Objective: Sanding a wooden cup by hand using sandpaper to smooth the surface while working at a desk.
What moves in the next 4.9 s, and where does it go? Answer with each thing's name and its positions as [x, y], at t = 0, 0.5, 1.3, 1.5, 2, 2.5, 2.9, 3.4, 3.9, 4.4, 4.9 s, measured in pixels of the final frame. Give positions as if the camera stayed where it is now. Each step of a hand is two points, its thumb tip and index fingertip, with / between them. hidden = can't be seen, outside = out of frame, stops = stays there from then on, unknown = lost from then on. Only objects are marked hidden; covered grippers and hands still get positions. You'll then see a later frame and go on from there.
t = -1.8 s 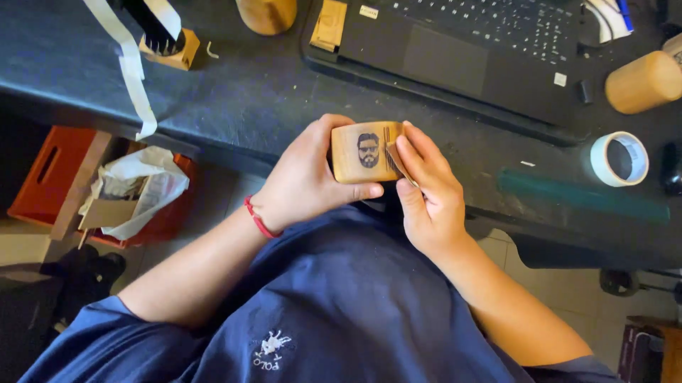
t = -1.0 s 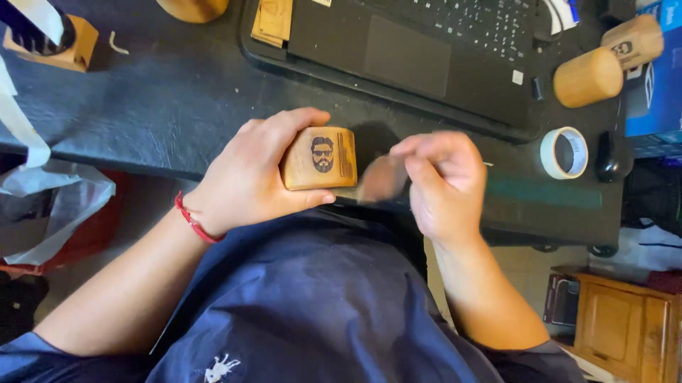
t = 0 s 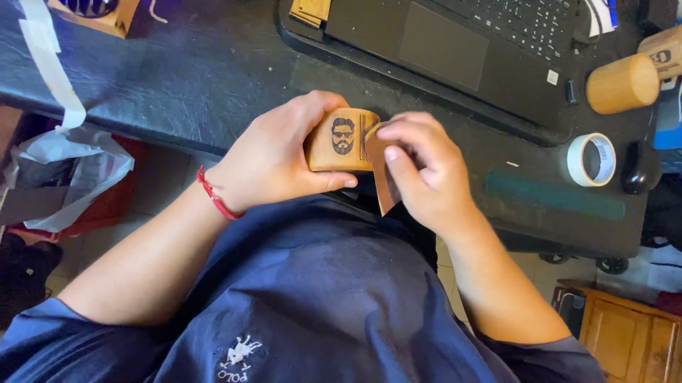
wooden cup engraved with a bearded face: [343, 139] [339, 142] [338, 145] [339, 146] [336, 141] [342, 152] [340, 153] [347, 153] [347, 162] [335, 153] [324, 157]
reddish-brown piece of sandpaper: [383, 168] [378, 136] [386, 133] [392, 114] [380, 119] [390, 129] [381, 128] [377, 104] [371, 99] [368, 146] [358, 137]
left hand: [355, 187]/[344, 113] [356, 183]/[340, 122] [347, 188]/[332, 124] [346, 189]/[333, 126] [332, 181]/[330, 123] [345, 200]/[331, 134] [342, 200]/[330, 133] [345, 195]/[326, 140] [343, 195]/[326, 144] [348, 184]/[325, 146] [352, 188]/[328, 145]
right hand: [392, 146]/[383, 134] [390, 157]/[378, 157] [366, 185]/[363, 176] [375, 165]/[374, 156] [379, 161]/[385, 163] [380, 184]/[379, 172] [369, 193]/[369, 184] [382, 151]/[371, 146] [374, 155]/[357, 154] [375, 203]/[363, 195] [369, 187]/[352, 187]

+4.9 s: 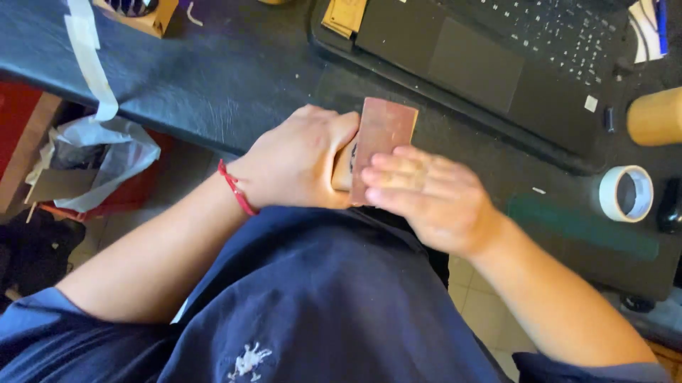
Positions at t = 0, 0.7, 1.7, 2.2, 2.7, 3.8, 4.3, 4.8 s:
wooden cup engraved with a bearded face: [345, 166] [373, 166] [359, 163] [372, 161] [373, 166] [380, 178] [382, 176] [389, 172]
reddish-brown piece of sandpaper: [382, 149] [400, 111] [393, 162] [404, 162] [417, 142] [435, 149] [430, 157] [429, 150]
left hand: [370, 200]/[350, 154] [359, 202]/[350, 150] [360, 211]/[348, 154] [359, 207]/[353, 148] [376, 217]/[377, 138] [388, 209]/[366, 170] [389, 215]/[366, 170] [389, 210]/[368, 169]
right hand: [387, 201]/[370, 199] [414, 145]/[399, 145] [383, 211]/[381, 208] [397, 203]/[393, 194] [407, 197]/[407, 170] [396, 206]/[390, 178] [388, 209]/[382, 184] [395, 216]/[387, 192]

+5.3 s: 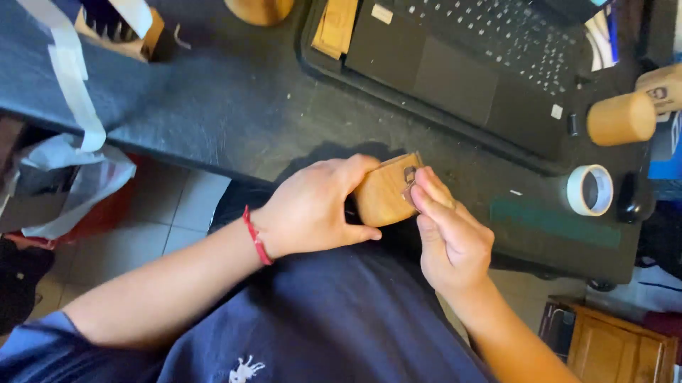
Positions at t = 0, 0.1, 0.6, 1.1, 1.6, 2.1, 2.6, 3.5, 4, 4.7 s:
wooden cup engraved with a bearded face: [388, 190] [387, 192] [388, 197] [386, 195] [391, 191] [388, 191] [386, 195] [389, 185] [382, 201] [404, 196]
reddish-brown piece of sandpaper: [413, 189] [413, 190] [424, 137] [431, 148] [444, 166] [442, 164] [434, 141] [439, 166] [422, 140] [440, 170]
left hand: [378, 234]/[380, 170] [383, 236]/[377, 182] [390, 228]/[373, 190] [389, 227]/[367, 192] [389, 228]/[370, 190] [388, 230]/[368, 193] [388, 228]/[367, 190] [384, 226]/[365, 188] [385, 229]/[367, 191] [408, 231]/[396, 195]
right hand: [419, 214]/[413, 191] [420, 215]/[416, 190] [412, 185]/[401, 162] [417, 200]/[406, 176] [419, 217]/[408, 192] [422, 212]/[409, 187] [414, 178]/[401, 160] [410, 234]/[403, 208] [410, 194]/[391, 171] [422, 235]/[436, 187]

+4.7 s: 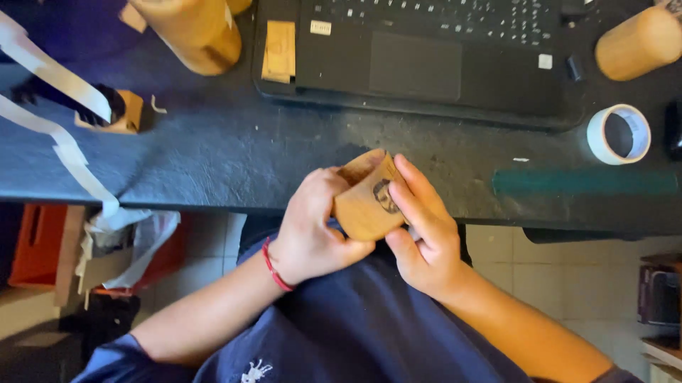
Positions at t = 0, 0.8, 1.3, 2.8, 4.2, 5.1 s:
wooden cup engraved with a bearded face: [369, 198] [446, 246] [420, 249] [434, 250] [439, 254] [406, 250]
reddish-brown piece of sandpaper: [393, 166] [498, 219] [453, 199] hidden hidden [474, 200]
left hand: [382, 231]/[359, 199] [440, 275]/[413, 250] [408, 273]/[396, 250] [432, 271]/[395, 261] [447, 278]/[414, 244] [418, 253]/[439, 215]
right hand: [390, 233]/[393, 184] [521, 298]/[468, 180] [471, 285]/[452, 237] [463, 310]/[457, 190] [476, 318]/[474, 197] [407, 312]/[410, 232]

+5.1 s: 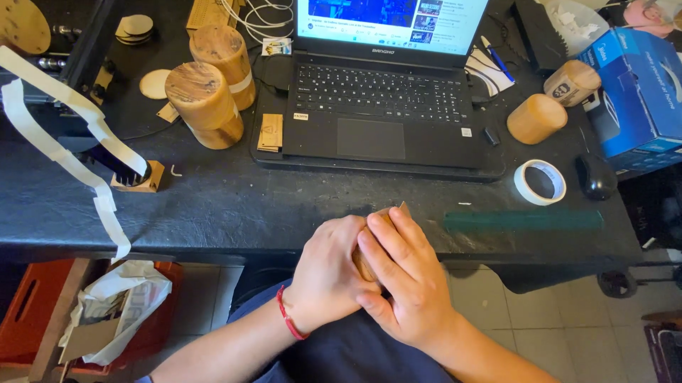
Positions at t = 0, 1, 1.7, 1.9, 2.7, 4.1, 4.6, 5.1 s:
wooden cup engraved with a bearded face: [363, 255] [384, 255] [387, 269] [376, 269] [354, 231] [332, 226] stops
reddish-brown piece of sandpaper: [403, 209] [403, 224] [382, 215] [394, 209] [378, 205] [353, 207] [335, 198] [354, 236]
left hand: [376, 261]/[388, 230] [391, 294]/[366, 252] [395, 295]/[375, 258] [398, 300]/[375, 255] [367, 266]/[342, 217] [336, 250]/[315, 221] [336, 251]/[312, 227] [338, 249]/[314, 228]
right hand: [365, 299]/[363, 237] [383, 301]/[389, 198] [376, 312]/[398, 224] [377, 304]/[385, 243] [377, 256]/[375, 222] [352, 236]/[346, 230] [353, 209]/[342, 201] [368, 250]/[356, 239]

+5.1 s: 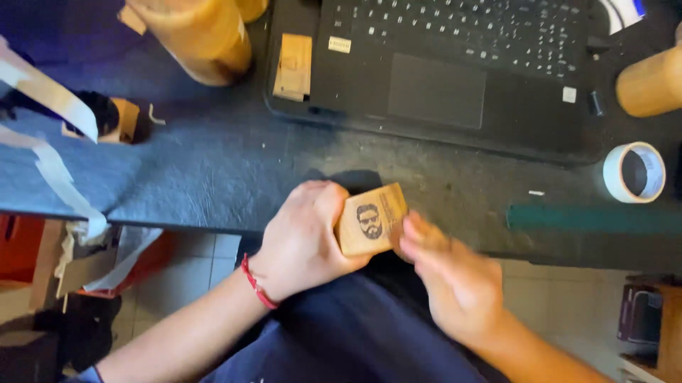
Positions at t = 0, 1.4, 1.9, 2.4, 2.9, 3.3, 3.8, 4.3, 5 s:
wooden cup engraved with a bearded face: [373, 220] [376, 211] [375, 212] [367, 222] [371, 219] [379, 197] [374, 202] [372, 182] [371, 181]
reddish-brown piece of sandpaper: [401, 239] [417, 213] [409, 213] [400, 197] [387, 198] [414, 205] [397, 160] [404, 183] [410, 177]
left hand: [374, 247]/[345, 217] [379, 234]/[352, 214] [381, 235]/[351, 216] [374, 234]/[350, 218] [382, 279]/[356, 242] [374, 243]/[352, 246] [391, 242]/[356, 236] [381, 238]/[357, 236] [386, 245]/[358, 243]
right hand: [418, 261]/[404, 245] [395, 258]/[376, 242] [395, 259]/[373, 247] [395, 252]/[368, 229] [394, 228]/[381, 211] [385, 259]/[372, 243] [376, 197]/[364, 183] [379, 240]/[366, 224] [389, 226]/[372, 212]

